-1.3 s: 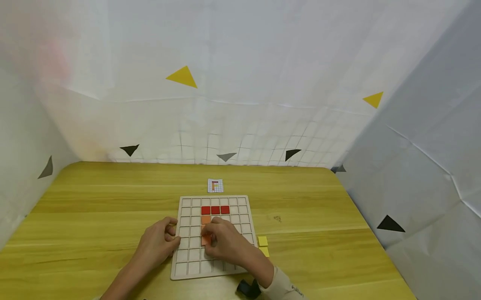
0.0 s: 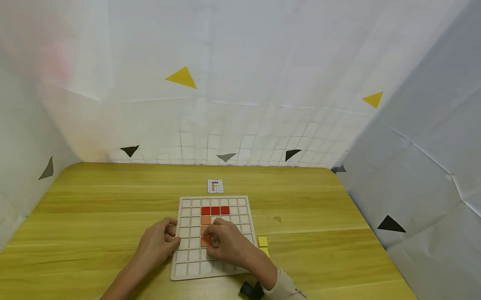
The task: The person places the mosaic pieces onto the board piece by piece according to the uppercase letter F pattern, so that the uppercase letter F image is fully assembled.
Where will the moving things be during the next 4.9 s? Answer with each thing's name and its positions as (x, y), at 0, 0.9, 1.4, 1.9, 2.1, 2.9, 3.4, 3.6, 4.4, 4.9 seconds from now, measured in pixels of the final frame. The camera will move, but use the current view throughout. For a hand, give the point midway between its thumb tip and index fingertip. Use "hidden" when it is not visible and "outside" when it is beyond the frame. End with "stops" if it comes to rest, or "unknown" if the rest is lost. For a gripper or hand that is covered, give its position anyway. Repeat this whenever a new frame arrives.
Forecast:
right hand: (210, 243) (234, 236) (246, 238) (255, 240) (259, 242) (268, 250) (268, 259) (268, 264) (270, 269) (270, 270)

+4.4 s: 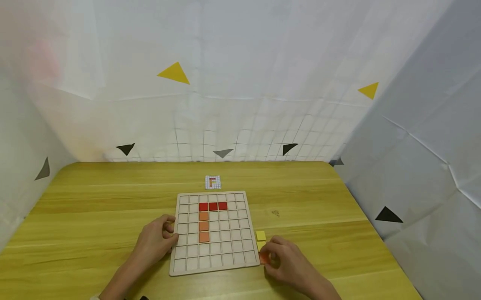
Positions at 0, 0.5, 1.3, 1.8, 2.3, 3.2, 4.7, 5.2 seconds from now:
orange square tile: (265, 258) (265, 259) (263, 256) (257, 254) (248, 255) (232, 252) (212, 250) (206, 250)
right hand: (268, 262) (268, 264) (265, 258) (258, 255) (250, 256) (235, 257) (214, 254) (209, 252)

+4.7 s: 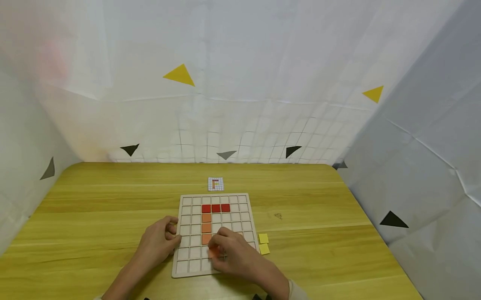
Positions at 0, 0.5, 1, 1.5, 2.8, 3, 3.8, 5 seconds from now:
right hand: (217, 256) (211, 254) (208, 253) (209, 254) (241, 244) (250, 241) (267, 239) (267, 237)

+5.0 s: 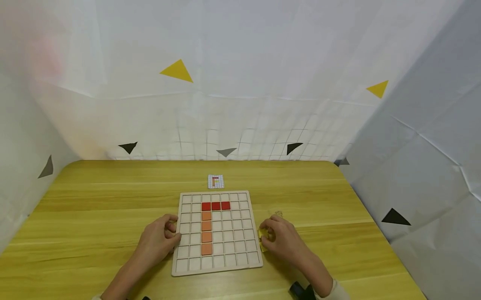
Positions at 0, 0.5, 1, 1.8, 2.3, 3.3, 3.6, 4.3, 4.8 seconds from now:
yellow square tile: (263, 233) (262, 233) (262, 232) (258, 228) (252, 227) (241, 225) (237, 224) (230, 222) (225, 224)
right hand: (267, 235) (265, 234) (264, 233) (260, 231) (254, 229) (244, 227) (240, 226) (233, 225) (227, 226)

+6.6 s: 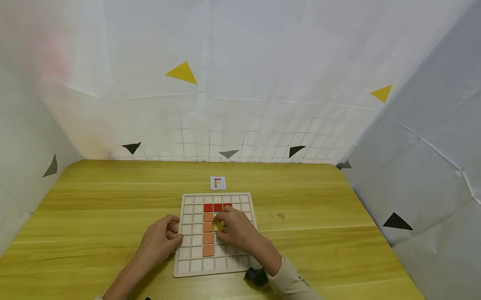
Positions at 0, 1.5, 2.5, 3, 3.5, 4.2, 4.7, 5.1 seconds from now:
right hand: (221, 228) (237, 231) (253, 233) (262, 236) (268, 240) (270, 252) stops

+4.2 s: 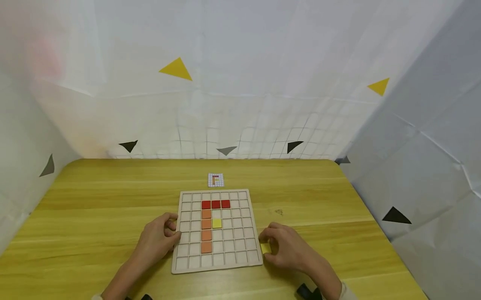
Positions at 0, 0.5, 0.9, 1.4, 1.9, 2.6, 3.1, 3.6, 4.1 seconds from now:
yellow square tile: (266, 247) (265, 245) (264, 242) (263, 237) (259, 234) (252, 231) (246, 229) (240, 228) (236, 226)
right hand: (268, 248) (268, 248) (268, 245) (266, 240) (261, 237) (254, 233) (249, 230) (243, 229) (239, 228)

